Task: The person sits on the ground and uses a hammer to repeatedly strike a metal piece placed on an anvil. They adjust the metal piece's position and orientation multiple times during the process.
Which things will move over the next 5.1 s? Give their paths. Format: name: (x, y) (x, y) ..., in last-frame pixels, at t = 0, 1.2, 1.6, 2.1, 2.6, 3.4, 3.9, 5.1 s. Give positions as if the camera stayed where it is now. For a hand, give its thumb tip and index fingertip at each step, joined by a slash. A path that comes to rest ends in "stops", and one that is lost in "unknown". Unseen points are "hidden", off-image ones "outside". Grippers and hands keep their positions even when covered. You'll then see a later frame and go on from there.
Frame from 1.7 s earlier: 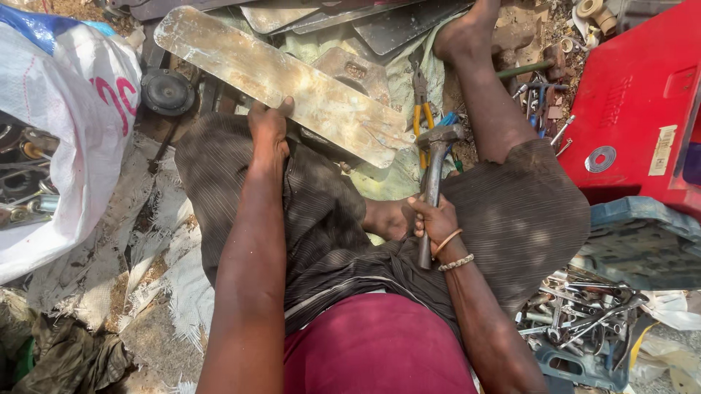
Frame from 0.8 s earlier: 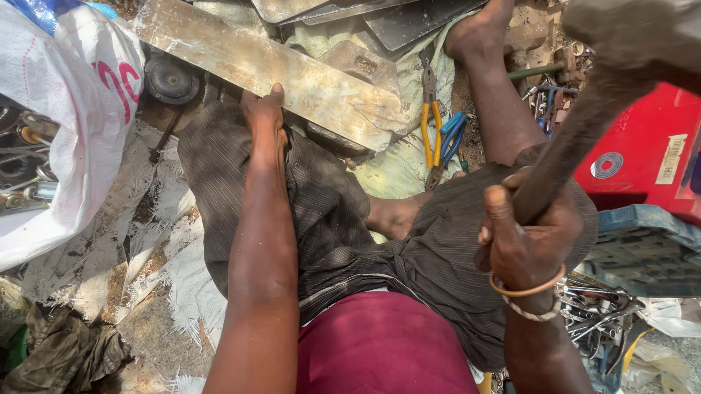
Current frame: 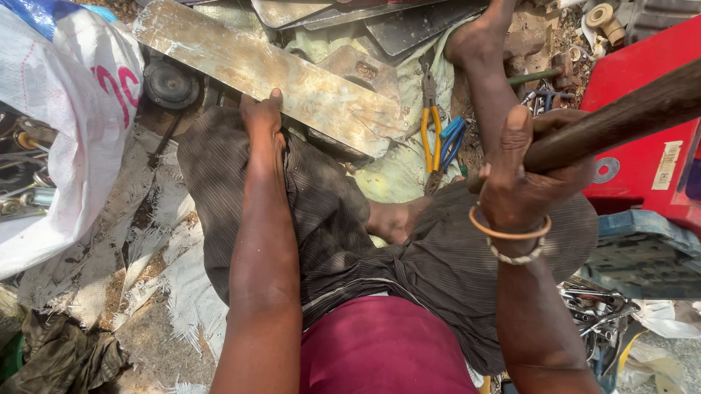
long pale metal fan blade: (268, 74) (266, 35) (266, 35) (241, 2) (272, 18) (270, 29) stops
steel hammer: (635, 118) (416, 202) (410, 195) (402, 180) (402, 180) (402, 180) (409, 201) outside
steel chisel punch: hidden (238, 87) (230, 74) (213, 39) (227, 54) (313, 14) (349, 26) (373, 23)
left hand: (276, 88)/(259, 83) (245, 67)/(252, 79) (223, 57)/(196, 64) (209, 34)/(196, 33) (182, 17)/(198, 5) (330, 5)/outside (368, 30)/(365, 13) (373, 40)/(372, 34)
right hand: (512, 120)/(516, 137) (402, 209)/(413, 197) (403, 149)/(428, 125) (355, 86)/(351, 38) (351, 91)/(357, 50) (364, 99)/(385, 55) (394, 209)/(411, 187) (461, 12)/outside

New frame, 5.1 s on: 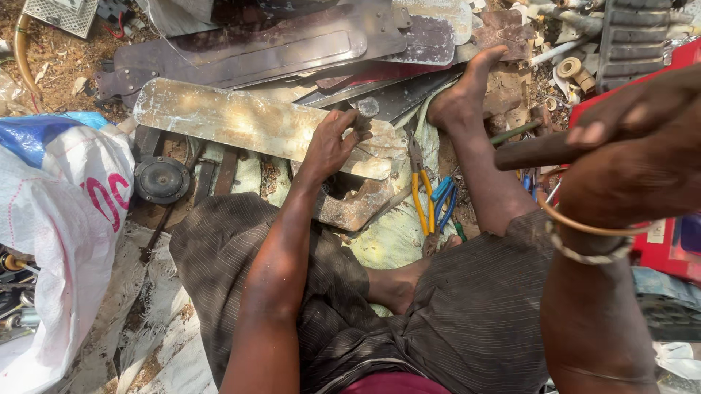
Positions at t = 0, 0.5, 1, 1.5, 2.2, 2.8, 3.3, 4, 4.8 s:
long pale metal fan blade: (267, 127) (267, 127) (267, 127) (267, 127) (267, 127) (267, 127) (267, 127) (284, 134) (235, 121)
steel hammer: (624, 131) (632, 163) (621, 154) (449, 166) (497, 146) (430, 293) (423, 284) stops
steel chisel punch: (363, 120) (357, 120) (353, 120) (354, 139) (333, 119) (357, 138) (371, 149) (234, 178) (235, 166)
left hand: (364, 134)/(363, 129) (362, 136)/(362, 128) (366, 136)/(365, 125) (369, 142)/(365, 137) (343, 113)/(343, 109) (361, 143)/(350, 140) (384, 155)/(375, 154) (254, 147)/(247, 160) (238, 135)/(237, 138)
right hand: (444, 126)/(457, 97) (654, 135)/(620, 155) (592, 163)/(609, 127) (436, 180)/(445, 167) (471, 174)/(478, 174) (414, 280)/(416, 283) (404, 275)/(406, 280) (408, 273)/(409, 276) (405, 270)/(406, 272)

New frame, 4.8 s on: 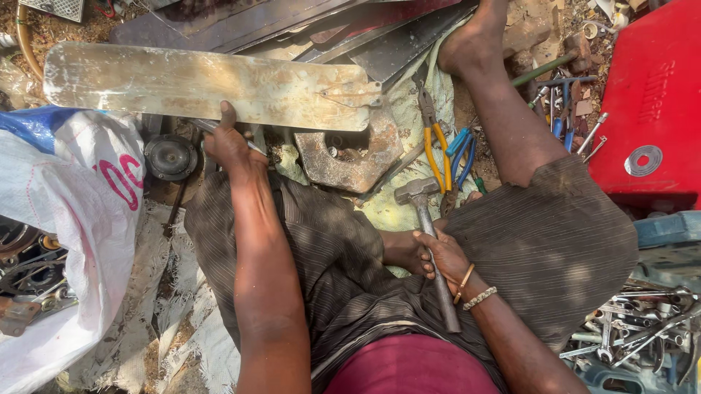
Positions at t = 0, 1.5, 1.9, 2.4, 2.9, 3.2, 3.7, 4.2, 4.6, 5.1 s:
long pale metal fan blade: (214, 86) (191, 83) (191, 92) stops
steel hammer: (432, 243) (411, 97) (395, 131) (393, 123) (391, 123) (390, 123) (392, 125) (469, 69) (430, 103) (436, 114)
steel chisel punch: (228, 136) (223, 129) (197, 157) (345, 84) (322, 72) (323, 73) (325, 73) (353, 82) (359, 84) (367, 99)
left hand: (225, 102)/(227, 106) (228, 112)/(227, 113) (186, 130)/(187, 140) (359, 88)/(357, 73) (348, 82)/(345, 73) (348, 83)/(345, 72) (348, 84)/(344, 72) (358, 95)/(358, 89) (371, 96)/(371, 84) (375, 109)/(374, 100)
right hand: (416, 232)/(418, 234) (398, 129)/(412, 132) (393, 143)/(408, 140) (391, 145)/(408, 138) (387, 144)/(403, 137) (385, 143)/(400, 138) (387, 146)/(402, 141) (437, 103)/(452, 93) (433, 135)/(444, 136) (422, 140)/(436, 136)

